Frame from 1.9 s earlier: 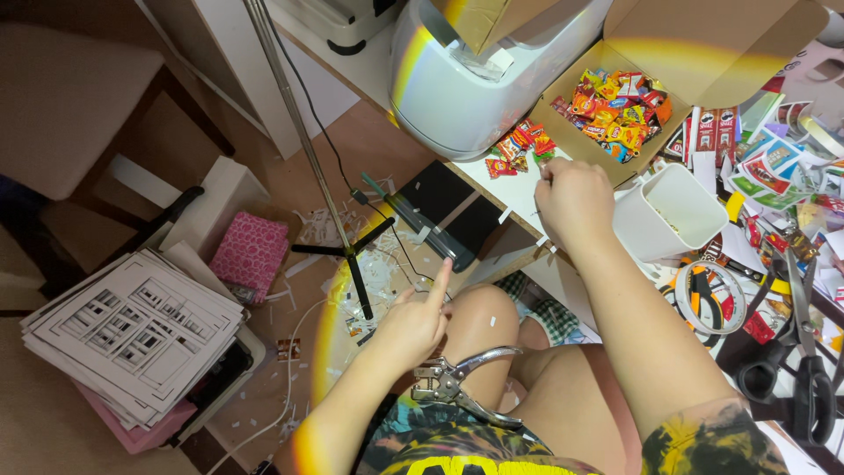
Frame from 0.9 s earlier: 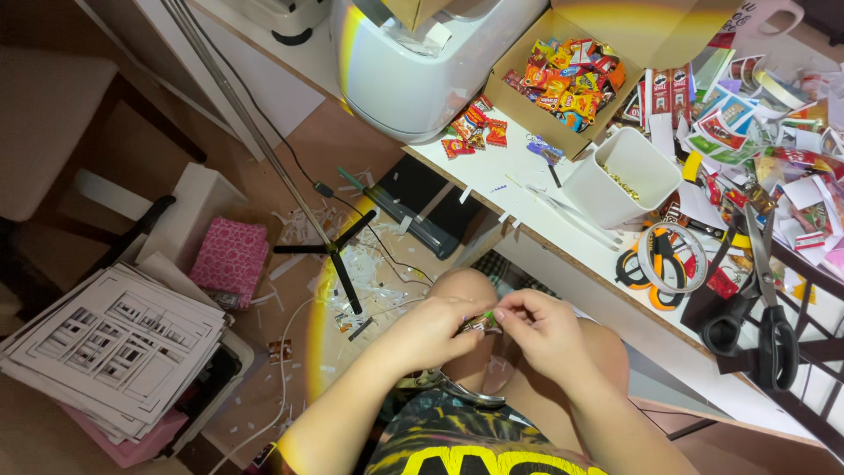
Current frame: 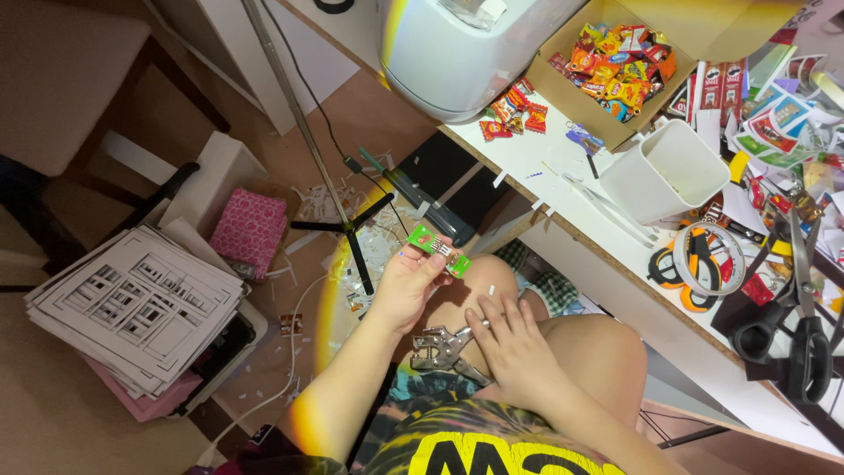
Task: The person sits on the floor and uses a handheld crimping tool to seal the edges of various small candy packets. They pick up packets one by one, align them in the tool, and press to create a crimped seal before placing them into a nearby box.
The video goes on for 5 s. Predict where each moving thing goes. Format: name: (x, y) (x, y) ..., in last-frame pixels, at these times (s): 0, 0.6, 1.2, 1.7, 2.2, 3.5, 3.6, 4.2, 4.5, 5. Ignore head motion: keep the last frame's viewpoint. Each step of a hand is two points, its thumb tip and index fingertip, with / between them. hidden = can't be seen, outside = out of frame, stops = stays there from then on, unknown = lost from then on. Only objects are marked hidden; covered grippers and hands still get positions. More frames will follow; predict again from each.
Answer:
metal crimping pliers: (448, 351) (531, 317) (519, 319) (520, 320) (531, 317) (527, 326) (514, 320) (487, 346) (447, 363) (448, 365)
green candy packet: (439, 249) (459, 265) (461, 270) (475, 288) (479, 292) (467, 286) (472, 291) (436, 256) (445, 264) (461, 265)
left hand: (443, 256)/(449, 242) (470, 278)/(468, 257) (474, 280)/(467, 256) (496, 300)/(491, 272) (501, 303)/(492, 279) (486, 296)/(480, 273) (487, 296)/(482, 274) (448, 265)/(437, 248) (458, 274)/(447, 253) (473, 279)/(464, 256)
right hand: (475, 402)/(468, 311) (575, 368)/(491, 320) (568, 368)/(487, 323) (573, 365)/(490, 323) (590, 360)/(500, 332) (594, 358)/(482, 324) (576, 351)/(482, 321) (517, 394)/(477, 357) (486, 395)/(458, 342) (674, 204)/(672, 185)

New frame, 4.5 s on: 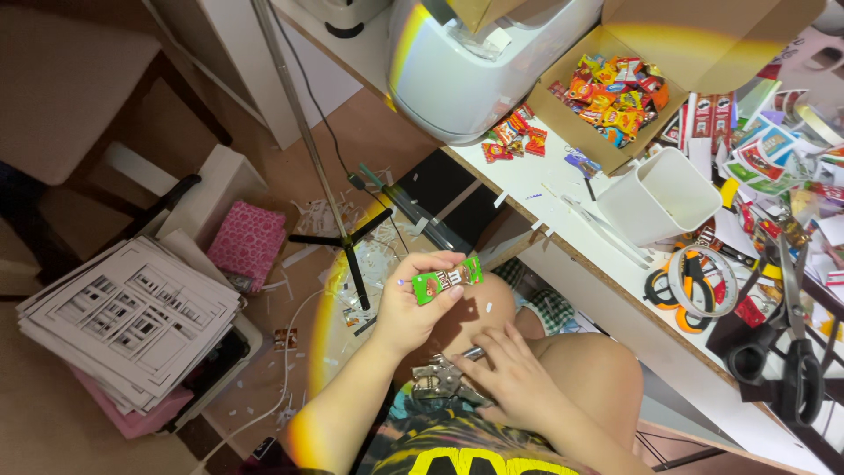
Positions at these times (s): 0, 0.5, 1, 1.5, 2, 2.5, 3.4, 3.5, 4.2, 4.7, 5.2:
metal crimping pliers: (448, 379) (452, 380) (452, 380) (452, 380) (452, 380) (452, 380) (452, 380) (442, 378) (485, 356) (471, 353) (474, 355)
green candy packet: (446, 280) (461, 282) (457, 290) (471, 297) (482, 309) (487, 324) (450, 272) (441, 267) (447, 258) (464, 267) (465, 266)
left hand: (459, 290)/(448, 269) (473, 295)/(465, 272) (469, 304)/(461, 277) (484, 307)/(476, 280) (503, 315)/(492, 294) (491, 323)/(498, 313) (461, 284)/(463, 271) (452, 276)/(467, 265) (454, 273)/(461, 253) (468, 295)/(476, 267) (467, 291)/(476, 265)
right hand: (483, 412)/(456, 358) (668, 226)/(666, 207) (665, 240)/(660, 232) (632, 247)/(616, 236) (520, 296)/(514, 289) (510, 314)/(509, 282) (475, 360)/(478, 328) (461, 408)/(462, 359) (535, 380)/(477, 355) (527, 375)/(470, 356) (531, 379)/(476, 363)

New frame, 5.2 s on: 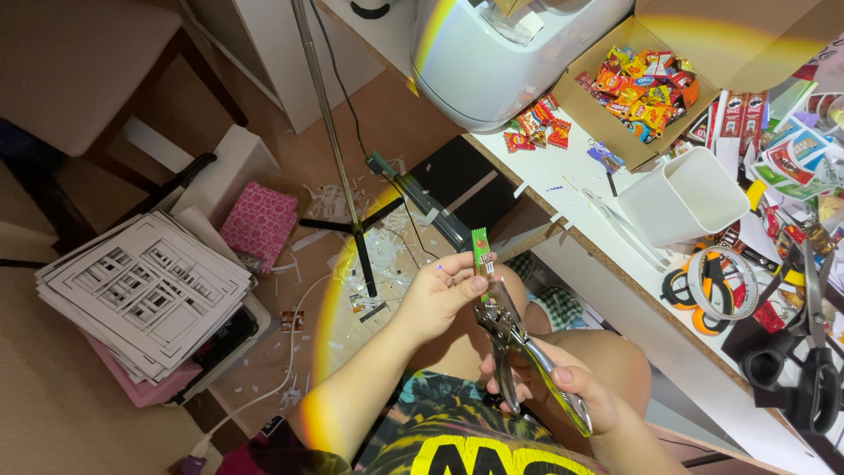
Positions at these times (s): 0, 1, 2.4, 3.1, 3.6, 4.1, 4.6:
metal crimping pliers: (512, 340) (511, 328) (546, 334) (562, 319) (558, 320) (542, 324) (537, 325)
green candy packet: (483, 257) (482, 253) (525, 252) (619, 106) (560, 113) (589, 116) (621, 120)
left hand: (485, 283)/(494, 257) (533, 366)/(540, 306) (518, 275)/(534, 263) (619, 127)/(596, 105) (546, 143)/(563, 121) (558, 140)/(566, 133) (598, 135)/(608, 127)
right hand: (549, 373)/(490, 354) (512, 380)/(510, 329) (549, 398)/(494, 332) (559, 371)/(502, 332) (548, 375)/(506, 332) (533, 373)/(501, 334) (527, 375)/(497, 335)

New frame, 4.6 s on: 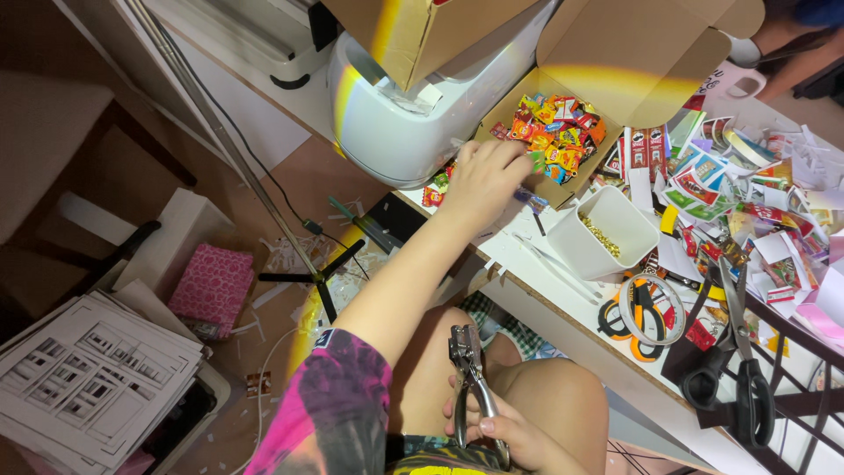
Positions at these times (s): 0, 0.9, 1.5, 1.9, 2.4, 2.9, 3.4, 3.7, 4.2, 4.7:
metal crimping pliers: (471, 380) (445, 406) (414, 414) (419, 440) (419, 440) (419, 440) (419, 440) (419, 440) (419, 440) (412, 420)
green candy packet: (535, 161) (528, 109) stops
purple candy packet: (530, 199) (515, 251) (505, 287) (490, 317) (473, 353) (464, 366) (462, 364) (464, 365) (466, 376) (407, 318)
left hand: (516, 177)/(523, 169) (530, 191)/(527, 187) (500, 269)/(497, 243) (481, 367)/(497, 310) (479, 388)/(478, 335) (458, 381)/(468, 353) (461, 368)/(466, 360) (463, 376)/(469, 357) (464, 390)/(472, 371) (412, 329)/(403, 310)
right hand: (480, 424)/(451, 381) (460, 445)/(446, 384) (447, 444)/(433, 383) (485, 373)/(483, 363) (488, 357)/(485, 361) (478, 371)/(474, 376) (486, 370)/(467, 384) (472, 379)/(469, 390) (475, 391)/(479, 397) (460, 441)/(415, 387)

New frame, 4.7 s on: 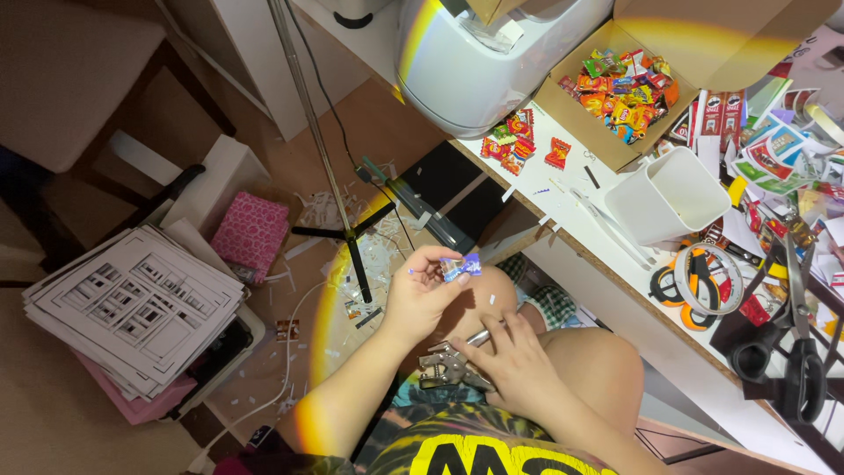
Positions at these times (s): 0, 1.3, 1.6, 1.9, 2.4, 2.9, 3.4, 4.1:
metal crimping pliers: (455, 365) (522, 334) (525, 329) (530, 327) (534, 329) (545, 325) (489, 340) (476, 372)
purple candy packet: (460, 267) (480, 279) (493, 286) (495, 289) (497, 286) (498, 291) (464, 263) (485, 279)
left hand: (465, 277)/(457, 258) (484, 290)/(478, 268) (492, 298)/(489, 276) (491, 298)/(493, 275) (490, 296)/(493, 277) (491, 298)/(498, 280) (469, 275)/(462, 253) (489, 293)/(483, 269)
right hand: (492, 394)/(455, 339) (554, 386)/(494, 332) (563, 379)/(498, 330) (562, 379)/(497, 328) (556, 379)/(504, 342) (587, 365)/(494, 332) (489, 388)/(489, 319) (665, 248)/(651, 241)

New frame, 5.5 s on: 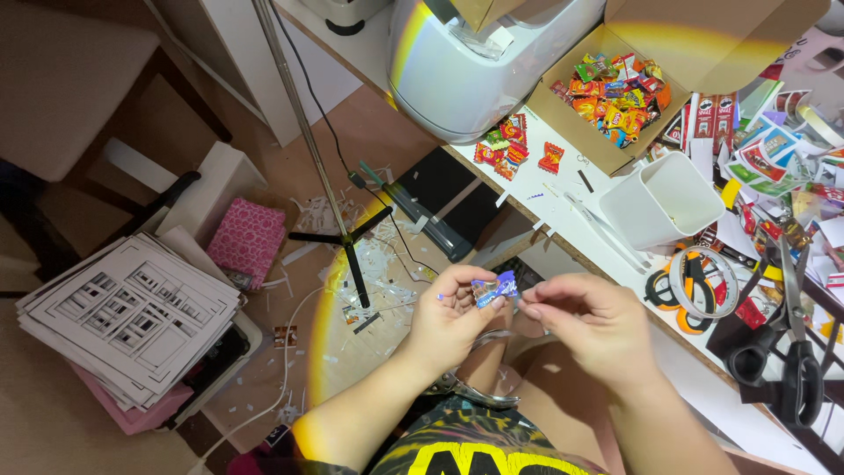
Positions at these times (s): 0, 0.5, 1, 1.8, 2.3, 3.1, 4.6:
metal crimping pliers: (468, 387) (468, 387) (468, 387) (468, 387) (468, 387) (444, 372) (442, 370)
purple candy packet: (494, 290) (491, 295) (498, 303) (509, 308) (502, 307) (452, 277) (453, 287)
left hand: (501, 299)/(491, 271) (499, 308)/(491, 284) (504, 316)/(498, 293) (516, 328)/(515, 294) (508, 318)/(505, 290) (446, 279)/(459, 270) (447, 290)/(459, 277)
right hand: (530, 311)/(537, 295) (518, 304)/(521, 288) (521, 312)/(536, 290) (520, 314)/(527, 312) (523, 319)/(525, 312) (477, 410)/(456, 346) (475, 414)/(454, 348)

